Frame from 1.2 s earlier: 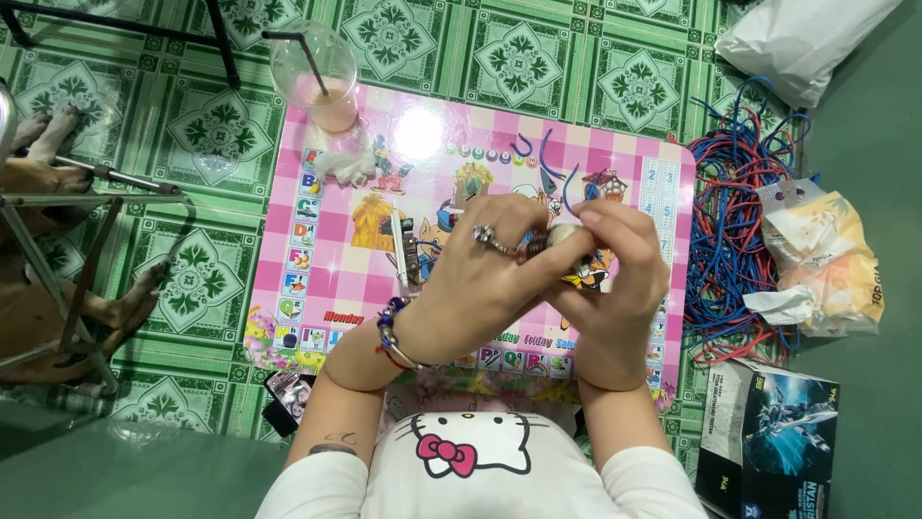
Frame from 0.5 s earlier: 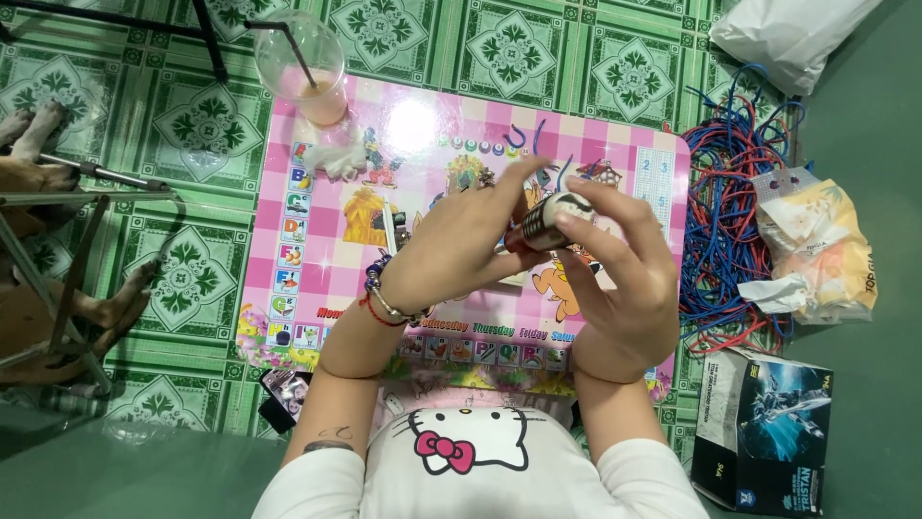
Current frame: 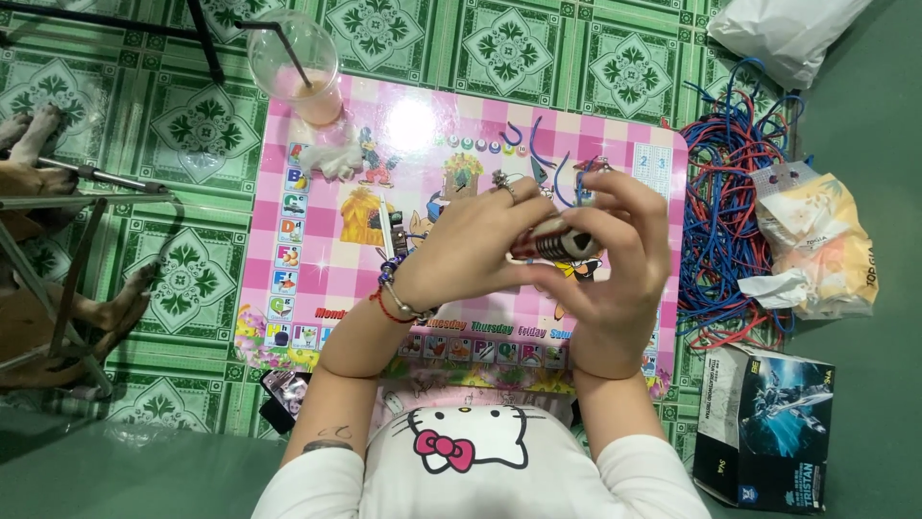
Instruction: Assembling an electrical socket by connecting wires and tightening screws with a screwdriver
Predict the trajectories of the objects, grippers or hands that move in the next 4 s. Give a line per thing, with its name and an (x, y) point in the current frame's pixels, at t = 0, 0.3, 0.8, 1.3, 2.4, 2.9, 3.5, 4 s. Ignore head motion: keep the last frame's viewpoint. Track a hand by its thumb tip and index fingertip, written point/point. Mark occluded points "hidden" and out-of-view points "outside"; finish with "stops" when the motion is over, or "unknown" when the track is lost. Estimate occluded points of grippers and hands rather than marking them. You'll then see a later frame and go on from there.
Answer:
screwdriver with red, black and white handle: (545, 244) (534, 258) (543, 251) (544, 245) (535, 230) (552, 245) (698, 299) (691, 300)
left hand: (543, 265)/(546, 221) (518, 281)/(522, 250) (532, 277)/(533, 244) (530, 272)/(548, 231) (526, 262)/(531, 227) (518, 273)/(530, 227) (455, 247)/(458, 259) (461, 253)/(472, 246)
right hand: (535, 262)/(564, 219) (548, 286)/(540, 268) (544, 268)/(567, 233) (543, 263)/(571, 214) (523, 243)/(565, 199) (532, 238)/(576, 209) (714, 296)/(820, 299) (708, 304)/(797, 296)

